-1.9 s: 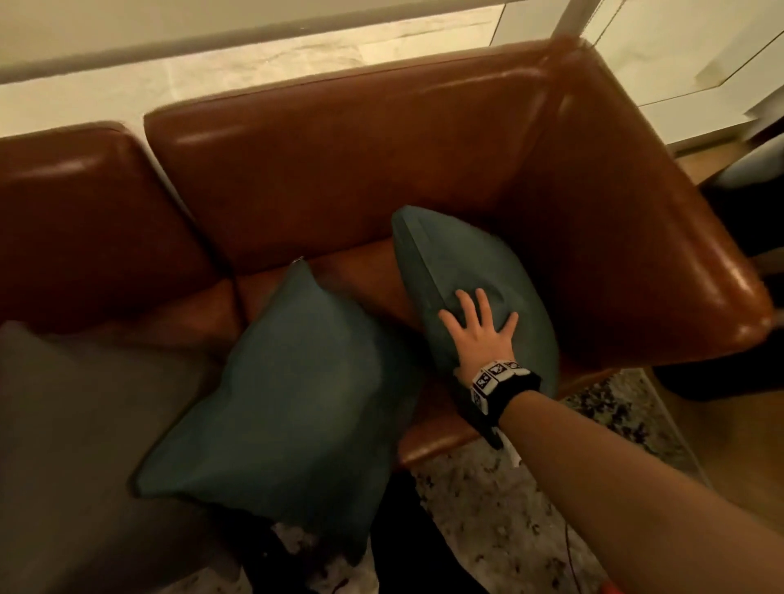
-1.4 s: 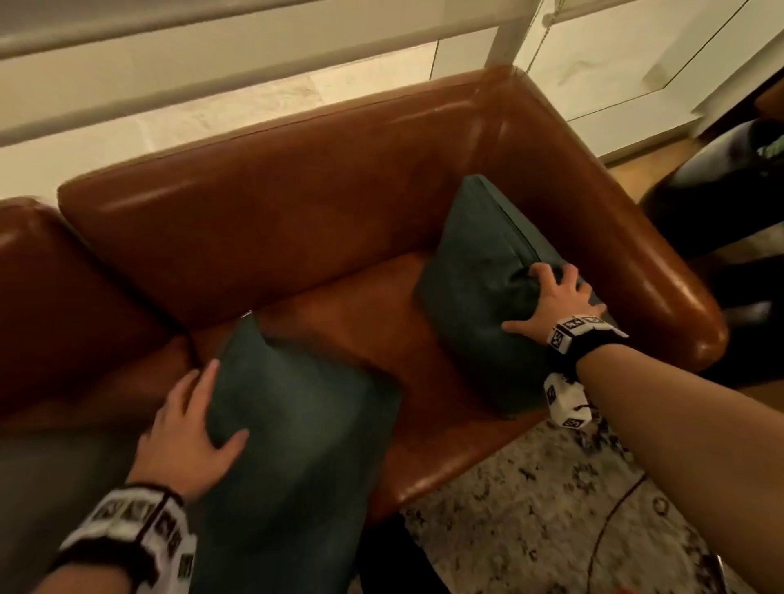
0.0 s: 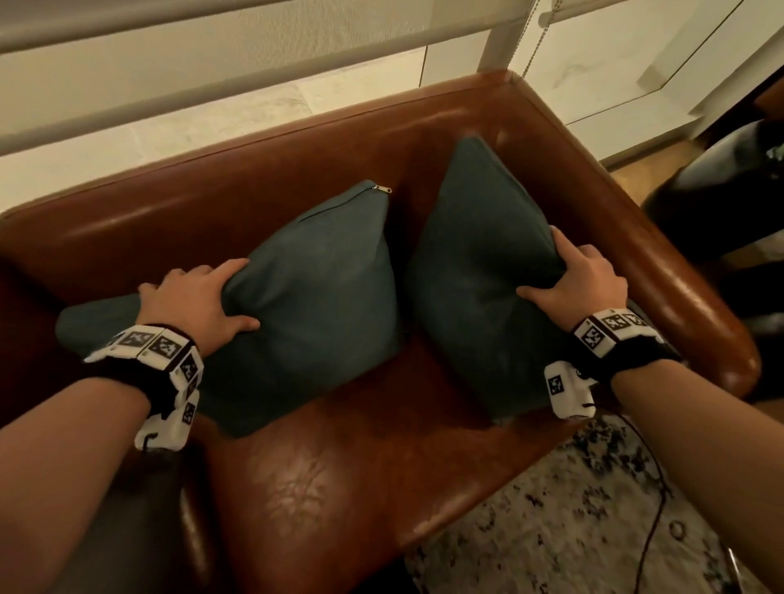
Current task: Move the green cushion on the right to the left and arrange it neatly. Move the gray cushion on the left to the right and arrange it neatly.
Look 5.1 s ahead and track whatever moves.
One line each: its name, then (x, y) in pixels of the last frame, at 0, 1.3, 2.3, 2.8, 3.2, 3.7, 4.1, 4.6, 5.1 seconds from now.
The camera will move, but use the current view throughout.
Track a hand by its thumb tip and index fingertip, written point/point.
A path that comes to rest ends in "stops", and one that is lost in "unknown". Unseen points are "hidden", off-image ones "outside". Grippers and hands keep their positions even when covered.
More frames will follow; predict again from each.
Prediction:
green square cushion: (276, 312) outside outside outside hidden hidden hidden hidden hidden
gray square cushion: (122, 539) outside outside outside outside hidden hidden hidden hidden
left hand: (261, 320)/(245, 258) outside outside outside outside outside outside outside outside
right hand: (520, 285)/(554, 226) outside outside outside outside outside outside outside outside

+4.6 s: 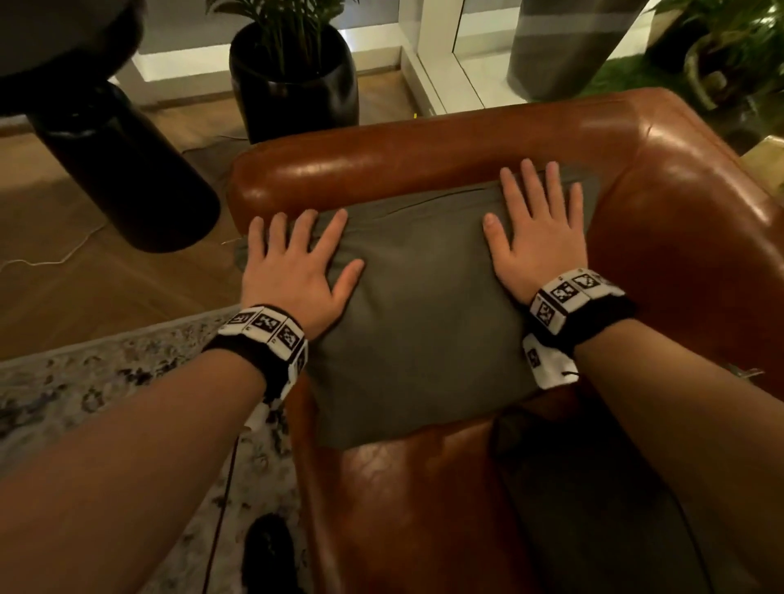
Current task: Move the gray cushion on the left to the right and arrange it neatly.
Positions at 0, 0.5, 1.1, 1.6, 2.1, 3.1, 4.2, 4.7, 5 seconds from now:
gray square cushion: (423, 309) (425, 309) (429, 305) (431, 294) (420, 305) (426, 308) (435, 303) (416, 311) (427, 318)
left hand: (359, 262)/(340, 217) (378, 292)/(360, 233) (392, 325)/(378, 270) (421, 351)/(429, 302) (357, 485)/(390, 460) (332, 285)/(319, 232) (337, 313)/(353, 271) (324, 309)/(315, 258) (382, 304)/(375, 249)
right hand: (487, 216)/(506, 168) (460, 393)/(467, 350) (495, 309)/(519, 259) (525, 357)/(554, 342) (533, 289)/(565, 244) (503, 240)/(519, 190) (381, 462)/(345, 435) (466, 340)/(451, 296) (409, 288)/(398, 235)

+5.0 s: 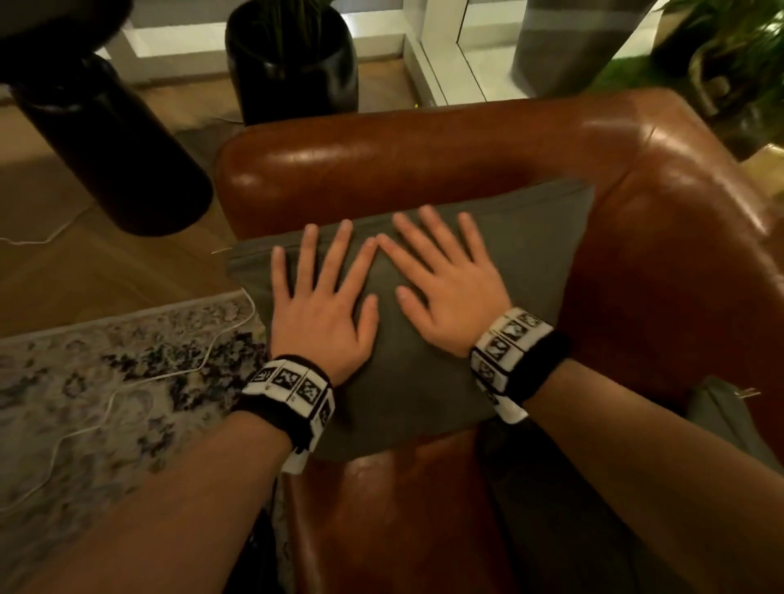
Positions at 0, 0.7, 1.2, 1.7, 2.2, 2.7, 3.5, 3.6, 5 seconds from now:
gray square cushion: (416, 316) (416, 317) (416, 319) (410, 318) (411, 314) (407, 314) (408, 314) (410, 313) (428, 337)
left hand: (371, 300)/(366, 243) (253, 282)/(259, 269) (250, 285)/(272, 281) (269, 316)/(293, 312) (272, 349)/(280, 337) (273, 356)/(275, 347) (319, 449)/(314, 443) (314, 444)/(310, 439) (375, 239)/(363, 236)
right hand: (399, 285)/(389, 230) (571, 218)/(556, 213) (572, 232)/(552, 246) (561, 289)/(552, 284) (561, 319)/(550, 313) (557, 328)/(553, 325) (552, 389)/(546, 387) (549, 389)/(551, 388) (452, 223)/(450, 220)

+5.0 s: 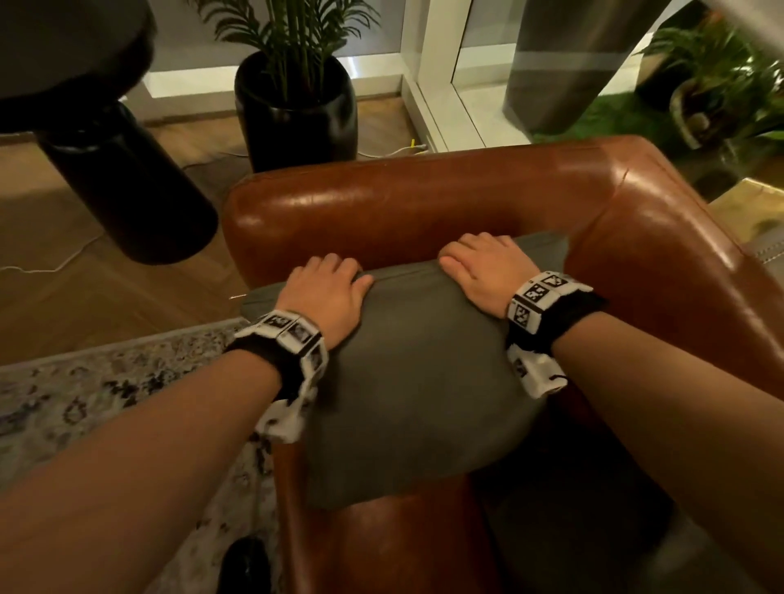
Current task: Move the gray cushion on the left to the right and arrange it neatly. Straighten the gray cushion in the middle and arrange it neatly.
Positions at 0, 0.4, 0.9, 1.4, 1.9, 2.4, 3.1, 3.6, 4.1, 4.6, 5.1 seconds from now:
gray square cushion: (419, 367) (421, 362) (413, 361) (411, 361) (409, 358) (406, 354) (402, 351) (393, 346) (454, 331) stops
gray square cushion: (619, 527) (619, 527) (619, 527) (619, 527) (619, 527) (619, 527) (619, 527) (619, 527) (619, 527) outside outside
left hand: (369, 277)/(358, 272) (316, 277)/(300, 275) (219, 293)/(237, 298) (248, 324)/(249, 320) (234, 315)/(240, 318) (253, 318)/(255, 317) (267, 363)/(270, 358) (296, 444)/(293, 430) outside (695, 460)/(694, 462) outside
right hand: (441, 261)/(439, 257) (508, 243)/(512, 245) (599, 229)/(583, 224) (566, 255)/(571, 252) (569, 252)/(566, 260) (558, 286)/(556, 284) (554, 337)/(546, 328) (541, 405)/(538, 379) (567, 449)/(563, 422) outside outside

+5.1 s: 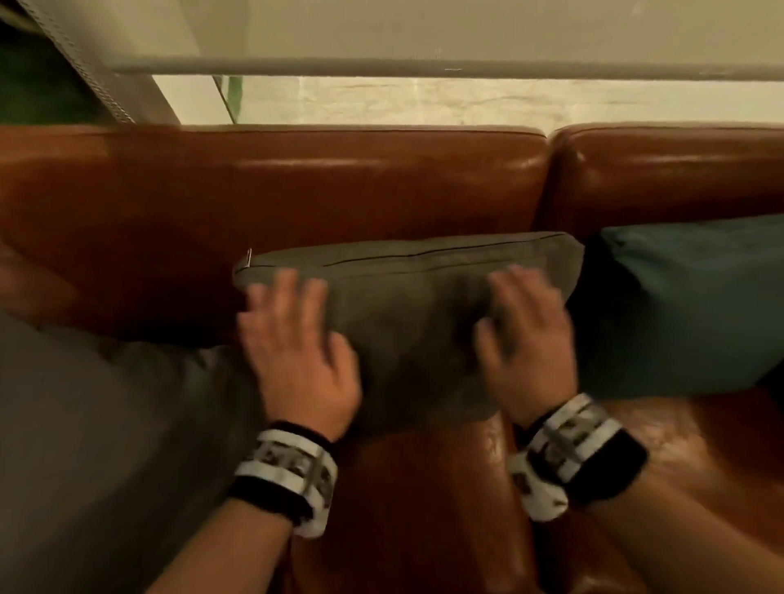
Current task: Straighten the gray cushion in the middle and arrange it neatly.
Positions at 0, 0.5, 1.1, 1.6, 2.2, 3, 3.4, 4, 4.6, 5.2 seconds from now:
gray square cushion: (410, 328) (416, 305) (452, 326) (448, 325) (451, 328) (441, 339) (438, 351) (446, 348) (442, 340) (441, 357)
left hand: (338, 332)/(310, 278) (338, 300)/(316, 243) (264, 252)/(259, 256) (396, 333)/(392, 282) (371, 285)/(359, 241) (400, 283)/(394, 241) (390, 391)/(393, 349) (374, 348)/(378, 305) (373, 481)/(405, 446) (403, 410)/(395, 377)
right hand: (483, 319)/(500, 271) (490, 282)/(511, 230) (579, 234)/(572, 257) (468, 327)/(477, 277) (494, 278)/(506, 236) (446, 462)/(405, 438) (464, 374)/(466, 334) (459, 461)/(431, 445) (513, 437)/(480, 430) (475, 410)/(484, 377)

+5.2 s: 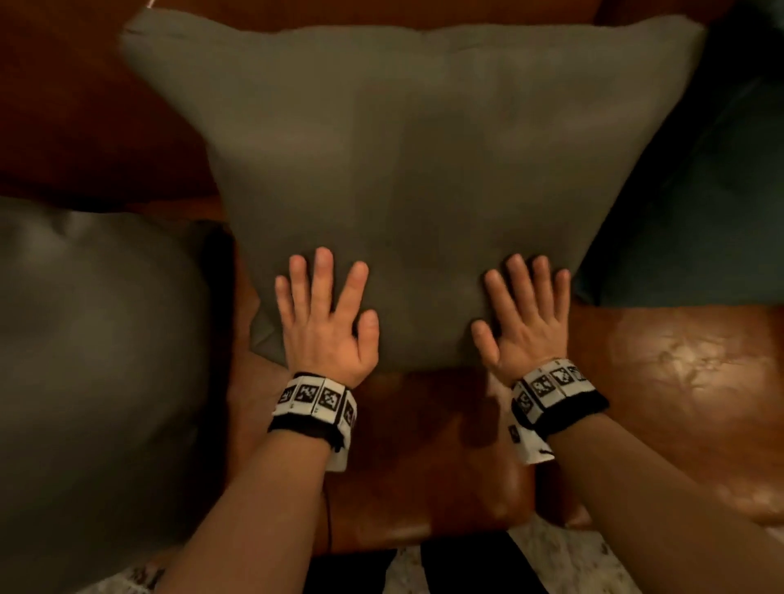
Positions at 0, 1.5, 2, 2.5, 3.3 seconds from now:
gray square cushion: (410, 190) (417, 199) (409, 195) (417, 195) (399, 165)
left hand: (369, 306)/(353, 254) (179, 73)/(202, 63) (173, 89)/(173, 46) (151, 81)/(180, 78) (70, 37)/(143, 70)
right hand: (476, 311)/(495, 262) (669, 53)/(652, 70) (661, 27)/(652, 50) (682, 27)/(657, 55) outside/(680, 22)

